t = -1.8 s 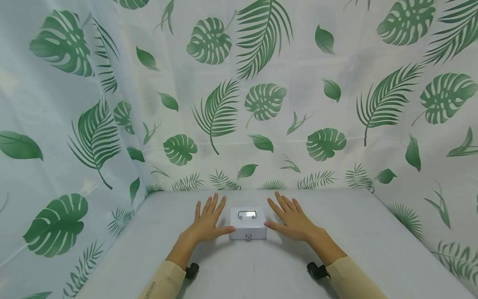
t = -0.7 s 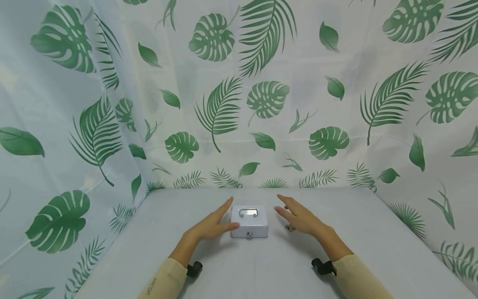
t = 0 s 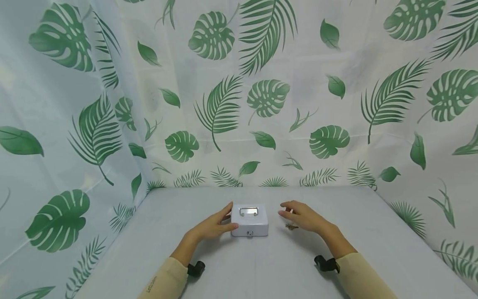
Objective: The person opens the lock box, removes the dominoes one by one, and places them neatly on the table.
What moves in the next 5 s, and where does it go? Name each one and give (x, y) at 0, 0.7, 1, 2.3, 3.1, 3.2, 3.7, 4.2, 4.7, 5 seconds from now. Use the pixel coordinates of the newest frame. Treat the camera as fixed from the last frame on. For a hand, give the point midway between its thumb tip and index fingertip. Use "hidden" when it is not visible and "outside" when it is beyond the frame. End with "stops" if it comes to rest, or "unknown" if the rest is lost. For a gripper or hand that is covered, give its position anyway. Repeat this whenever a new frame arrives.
small silver keys on a ring: (291, 227) (291, 227) (289, 226) (288, 222) (287, 221) (288, 221) (285, 222) (282, 215) (274, 212) (269, 211)
right hand: (287, 208) (292, 223) (295, 226) (297, 223) (296, 223) (295, 223) (294, 223) (288, 217) (280, 214) (275, 213)

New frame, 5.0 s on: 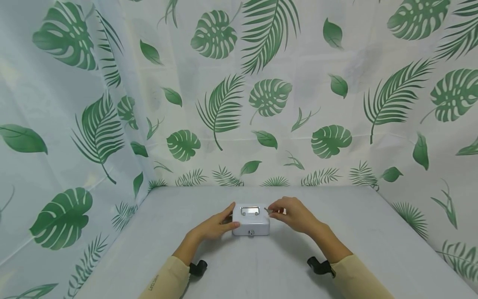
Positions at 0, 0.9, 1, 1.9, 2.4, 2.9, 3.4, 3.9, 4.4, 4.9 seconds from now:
small silver keys on a ring: (270, 211) (261, 219) (260, 220) (255, 230) (254, 234) stops
right hand: (277, 213) (267, 223) (266, 224) (262, 234) (261, 238) (262, 240) stops

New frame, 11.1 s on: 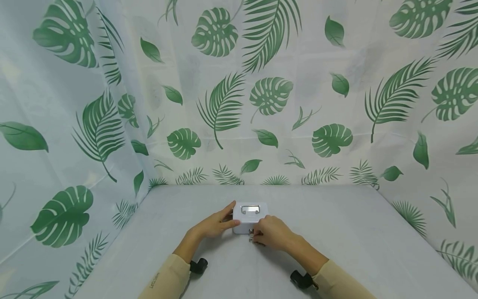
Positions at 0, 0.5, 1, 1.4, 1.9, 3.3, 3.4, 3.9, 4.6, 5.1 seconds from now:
right hand: (261, 240) (261, 239) (260, 221) (262, 216) (266, 215) (270, 212) (269, 212) (269, 208) stops

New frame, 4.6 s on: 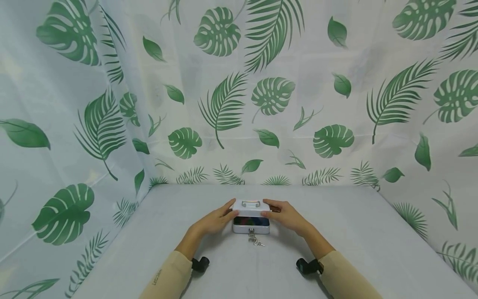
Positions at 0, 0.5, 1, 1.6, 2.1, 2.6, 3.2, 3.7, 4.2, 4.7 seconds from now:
white metal lock box lid: (252, 207) (251, 206) (251, 205) (251, 206) (251, 204) (251, 203) (251, 202) (251, 201) stops
right hand: (270, 205) (270, 207) (270, 207) (270, 207) (271, 204) (271, 201) (271, 200) (275, 201) (274, 198) (273, 195)

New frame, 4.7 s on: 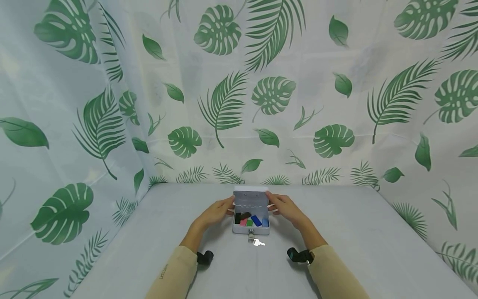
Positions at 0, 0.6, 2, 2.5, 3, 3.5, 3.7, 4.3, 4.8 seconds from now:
left hand: (243, 197) (244, 197) (244, 199) (245, 207) (245, 213) (245, 213) unknown
right hand: (273, 195) (274, 195) (275, 197) (274, 199) (265, 203) (263, 204) (263, 205) (264, 211) (263, 214)

